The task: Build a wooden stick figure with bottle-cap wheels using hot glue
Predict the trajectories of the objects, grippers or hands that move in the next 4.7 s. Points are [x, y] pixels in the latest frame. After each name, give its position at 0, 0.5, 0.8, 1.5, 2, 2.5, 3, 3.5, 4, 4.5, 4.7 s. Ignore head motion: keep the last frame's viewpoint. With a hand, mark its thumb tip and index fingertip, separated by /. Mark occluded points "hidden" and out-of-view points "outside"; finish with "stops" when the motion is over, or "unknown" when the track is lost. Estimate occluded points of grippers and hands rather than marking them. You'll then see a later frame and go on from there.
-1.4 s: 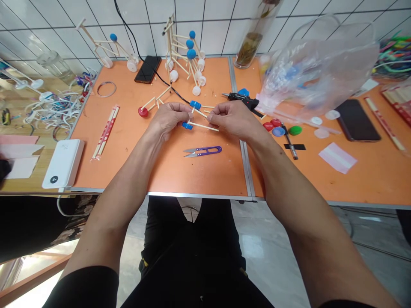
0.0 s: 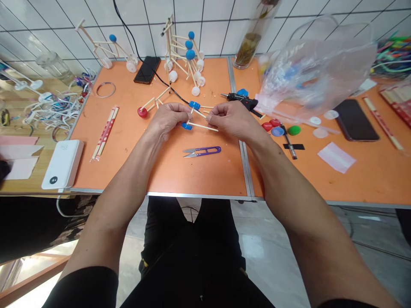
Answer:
right hand: [202, 123]/[212, 122] [202, 122]/[211, 123] [200, 120]/[210, 123] [199, 119]/[208, 122] stops

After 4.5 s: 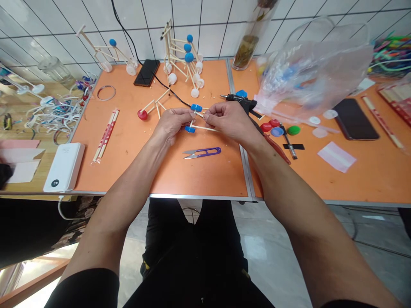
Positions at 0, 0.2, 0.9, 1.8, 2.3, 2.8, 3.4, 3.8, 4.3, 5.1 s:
left hand: [193, 115]/[193, 114] [194, 116]/[193, 114] [195, 116]/[193, 114] [196, 115]/[193, 115] [197, 115]/[194, 114] [197, 113]/[193, 113] [193, 109]/[186, 109] [192, 108]/[187, 109] [192, 109]/[189, 109] [192, 110]/[191, 111]
right hand: [196, 119]/[207, 122] [197, 120]/[208, 122] [198, 119]/[208, 122] [198, 119]/[207, 122] [196, 119]/[207, 121] [192, 110]/[209, 121] [198, 107]/[209, 117] [199, 118]/[207, 116] stops

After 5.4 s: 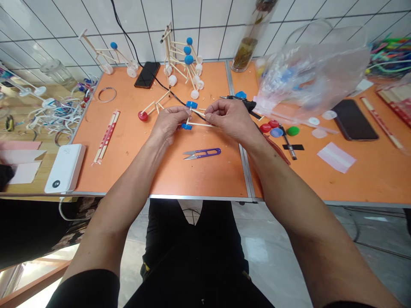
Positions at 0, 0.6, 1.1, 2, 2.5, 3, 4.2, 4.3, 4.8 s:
right hand: [200, 119]/[207, 117] [199, 120]/[207, 117] [200, 121]/[207, 117] [200, 120]/[206, 117] [199, 120]/[207, 118] [201, 120]/[207, 118] [203, 119]/[206, 119] [202, 118]/[206, 119] [200, 109]/[208, 118]

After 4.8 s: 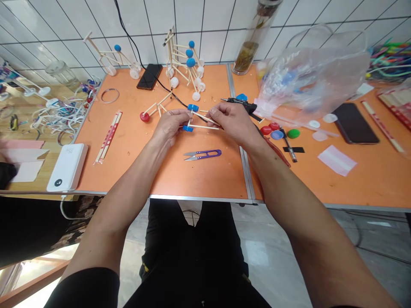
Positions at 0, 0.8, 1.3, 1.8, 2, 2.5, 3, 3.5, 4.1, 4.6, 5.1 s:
wooden stick frame with two blue bottle-cap wheels: [196, 120] [195, 119] [195, 119] [193, 115] [191, 112] [190, 112] [191, 112] [194, 111] [199, 114] [203, 127] [199, 129]
left hand: [195, 116]/[191, 114] [193, 115]/[192, 114] [191, 115]/[191, 114] [189, 110]/[185, 110] [185, 107]/[182, 108] [186, 105]/[180, 107] [186, 105]/[182, 108] [188, 104]/[184, 108] [180, 111]/[178, 106] [204, 124]/[201, 110] [198, 122]/[194, 110]
right hand: [201, 110]/[209, 119] [202, 122]/[207, 120] [202, 118]/[208, 120] [203, 99]/[211, 116] [203, 104]/[212, 118] [204, 110]/[212, 118] [204, 110]/[212, 116] [208, 108]/[214, 111] [210, 106]/[218, 109] [205, 119]/[214, 120] [197, 123]/[199, 118]

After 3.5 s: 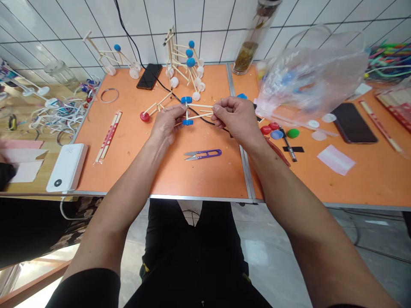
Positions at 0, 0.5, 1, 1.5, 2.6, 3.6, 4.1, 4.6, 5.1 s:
wooden stick frame with two blue bottle-cap wheels: [194, 111] [199, 114] [203, 127] [199, 129] [195, 126] [194, 126] [193, 127] [189, 130] [190, 129]
left hand: [189, 104]/[184, 108] [180, 111]/[178, 105] [205, 124]/[202, 110] [198, 122]/[194, 110] [199, 125]/[194, 117] [197, 120]/[192, 118] [196, 120]/[192, 118] [199, 110]/[191, 112] [193, 110]/[189, 111]
right hand: [208, 108]/[214, 111] [210, 106]/[218, 109] [205, 119]/[214, 120] [197, 123]/[200, 118] [200, 122]/[202, 124] [193, 126]/[194, 123] [195, 126]/[194, 122] [190, 132]/[193, 128] [195, 137]/[193, 135]

